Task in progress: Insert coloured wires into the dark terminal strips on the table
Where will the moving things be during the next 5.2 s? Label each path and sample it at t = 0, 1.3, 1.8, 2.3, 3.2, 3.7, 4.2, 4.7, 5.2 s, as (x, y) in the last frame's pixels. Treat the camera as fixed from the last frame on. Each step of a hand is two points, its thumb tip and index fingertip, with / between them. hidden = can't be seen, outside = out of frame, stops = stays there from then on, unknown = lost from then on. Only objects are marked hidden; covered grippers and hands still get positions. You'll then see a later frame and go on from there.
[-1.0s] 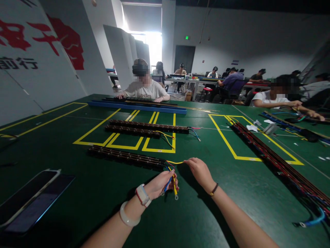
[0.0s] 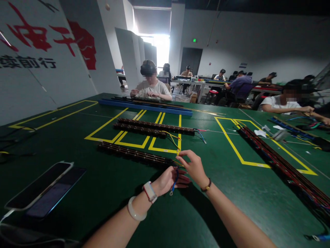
yellow wire with red tip: (179, 162) (181, 165) (182, 163) (182, 164) (183, 164) (183, 166) (182, 164) (176, 167) (180, 181)
yellow-green wire with ring terminal: (178, 159) (159, 157) (159, 157) (160, 155) (185, 171) (183, 168) (182, 166) (176, 168) (179, 174)
blue wire with ring terminal: (175, 180) (177, 169) (176, 169) (177, 181) (177, 181) (183, 179) (184, 177) (183, 184) (181, 184)
left hand: (179, 168)/(186, 175) (181, 173)/(178, 181) (176, 175)/(171, 180) (168, 160)/(166, 161) (179, 169)/(177, 168) (182, 172)/(181, 174) (183, 172)/(182, 171) (185, 171)/(188, 174) (183, 169)/(184, 173)
right hand: (177, 158)/(177, 156) (191, 168)/(189, 167) (192, 166)/(190, 164) (192, 167)/(190, 166) (192, 167)/(189, 166) (188, 173)/(189, 172) (191, 171)/(189, 170) (186, 180)/(181, 177) (183, 181)/(182, 178)

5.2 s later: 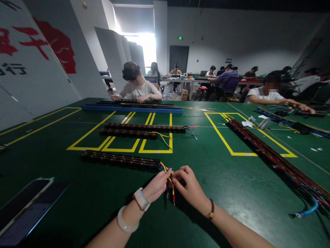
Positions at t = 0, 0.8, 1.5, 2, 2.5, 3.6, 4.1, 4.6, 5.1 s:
yellow wire with red tip: (171, 181) (172, 181) (167, 170) (163, 170) (172, 184) (174, 161) (167, 165) stops
yellow-green wire with ring terminal: (169, 175) (172, 174) (168, 171) (165, 171) (167, 172) (170, 182) (172, 182) (170, 165) (142, 160)
blue wire with ring terminal: (168, 186) (165, 177) (163, 171) (162, 172) (162, 172) (167, 186) (168, 186) (168, 183) (168, 188)
right hand: (174, 181)/(173, 178) (175, 174)/(168, 182) (178, 181)/(173, 175) (175, 183)/(172, 176) (180, 184)/(175, 183) (188, 159)/(186, 161) (184, 177)/(178, 174) (172, 163)/(168, 161) (146, 161)/(145, 162)

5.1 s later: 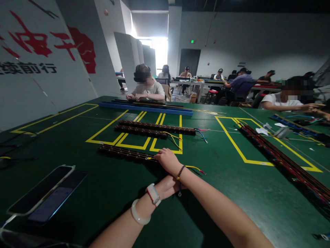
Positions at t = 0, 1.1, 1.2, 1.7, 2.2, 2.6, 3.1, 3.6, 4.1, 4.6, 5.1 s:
yellow wire with red tip: (192, 167) (186, 165) (186, 165) (185, 164) (186, 165) (185, 166) (186, 165) (184, 167) (183, 164) (178, 170) (182, 176)
yellow-green wire with ring terminal: (154, 158) (162, 156) (162, 156) (162, 156) (159, 158) (168, 151) (188, 173) (183, 168) (182, 164) (177, 170) (178, 171)
blue wire with ring terminal: (180, 187) (178, 169) (179, 169) (177, 170) (179, 182) (179, 182) (179, 182) (179, 184) (184, 180) (182, 189) (180, 189)
left hand: (184, 174)/(189, 172) (184, 175)/(182, 182) (182, 176)/(179, 183) (178, 179)/(174, 184) (173, 160)/(170, 168) (174, 159)/(171, 156) (183, 171)/(183, 167) (182, 172)/(179, 177) (184, 170)/(186, 172) (188, 174)/(189, 177) (186, 172)/(188, 178)
right hand: (158, 159)/(156, 160) (195, 168)/(193, 167) (195, 169)/(193, 167) (194, 165)/(193, 164) (195, 168)/(193, 167) (195, 168)/(193, 168) (195, 168)/(192, 167) (191, 173)/(189, 171) (195, 170)/(190, 169) (186, 186)/(181, 180) (192, 188)/(184, 191)

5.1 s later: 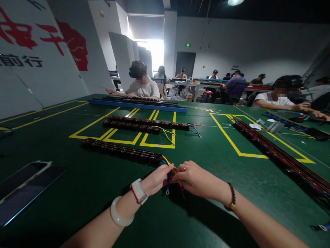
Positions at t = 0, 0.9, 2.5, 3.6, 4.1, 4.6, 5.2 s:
yellow wire with red tip: (171, 167) (176, 157) (184, 162) (176, 158) stops
yellow-green wire with ring terminal: (167, 163) (169, 176) (141, 152) (150, 151) (150, 151) (145, 152) (153, 146)
blue wire with ring terminal: (168, 181) (166, 178) (167, 181) (168, 162) (167, 164) (165, 176) (165, 176)
left hand: (176, 165)/(178, 170) (174, 164)/(175, 172) (178, 169)/(184, 169) (172, 169)/(168, 177) (165, 172)/(163, 176) (162, 153)/(160, 161) (157, 147)/(158, 150)
right hand: (182, 180)/(173, 184) (189, 157)/(188, 159) (145, 152)/(147, 155) (186, 161)/(185, 161) stops

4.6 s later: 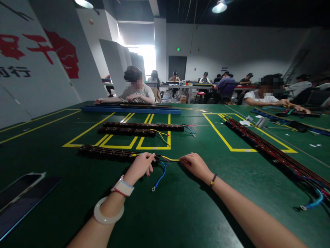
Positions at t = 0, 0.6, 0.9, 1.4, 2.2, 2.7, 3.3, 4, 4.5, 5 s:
yellow wire with red tip: (172, 160) (172, 160) (175, 160) (171, 160) (169, 160) (163, 162) (168, 161) (172, 154) (176, 156) (176, 156)
yellow-green wire with ring terminal: (141, 154) (149, 148) (170, 162) (173, 166) (168, 161) (163, 163) (168, 163) (169, 170) (171, 172) (169, 155)
blue wire with ring terminal: (162, 176) (162, 176) (162, 176) (163, 167) (169, 175) (169, 180) (170, 177) (166, 174) (167, 175) (166, 171)
left hand: (158, 154)/(156, 162) (153, 149)/(153, 151) (169, 163)/(170, 161) (169, 165)/(163, 172) (173, 163)/(175, 165) (172, 166)/(174, 168) (175, 160)/(177, 165) (172, 164)/(173, 167) (173, 162)/(176, 166) (171, 163)/(176, 165)
right hand: (182, 162)/(180, 161) (182, 162)/(180, 162) (181, 162)/(180, 162) (175, 169)/(177, 161) (179, 167)/(175, 166) (170, 175)/(170, 175) (181, 174)/(177, 172) (185, 153)/(180, 155) (183, 170)/(176, 168) (173, 157)/(170, 156)

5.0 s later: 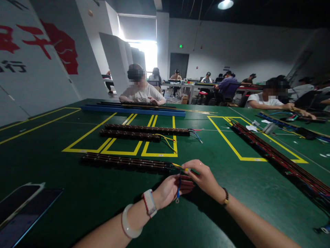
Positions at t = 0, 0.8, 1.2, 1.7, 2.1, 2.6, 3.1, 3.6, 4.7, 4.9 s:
yellow-green wire with ring terminal: (181, 168) (153, 162) (157, 162) (157, 162) (157, 162) (157, 162) (170, 154) (188, 177) (181, 168) (179, 169)
blue wire with ring terminal: (179, 187) (179, 190) (180, 189) (178, 174) (176, 176) (179, 188) (179, 188) (179, 188) (181, 185) (182, 185)
left hand: (182, 175)/(188, 179) (184, 177)/(192, 177) (183, 175)/(188, 181) (182, 179)/(177, 190) (178, 184)/(171, 190) (170, 167)/(164, 171) (177, 161)/(174, 162) (184, 179)/(181, 175) (183, 172)/(184, 178) (182, 172)/(186, 174)
right hand: (186, 171)/(182, 170) (155, 165)/(153, 160) (190, 170)/(189, 168) (191, 168)/(191, 168) (192, 167)/(191, 167) (192, 169)/(191, 169) (192, 169)/(191, 170) (191, 170)/(190, 169) (193, 172)/(190, 172) (190, 176)/(187, 177)

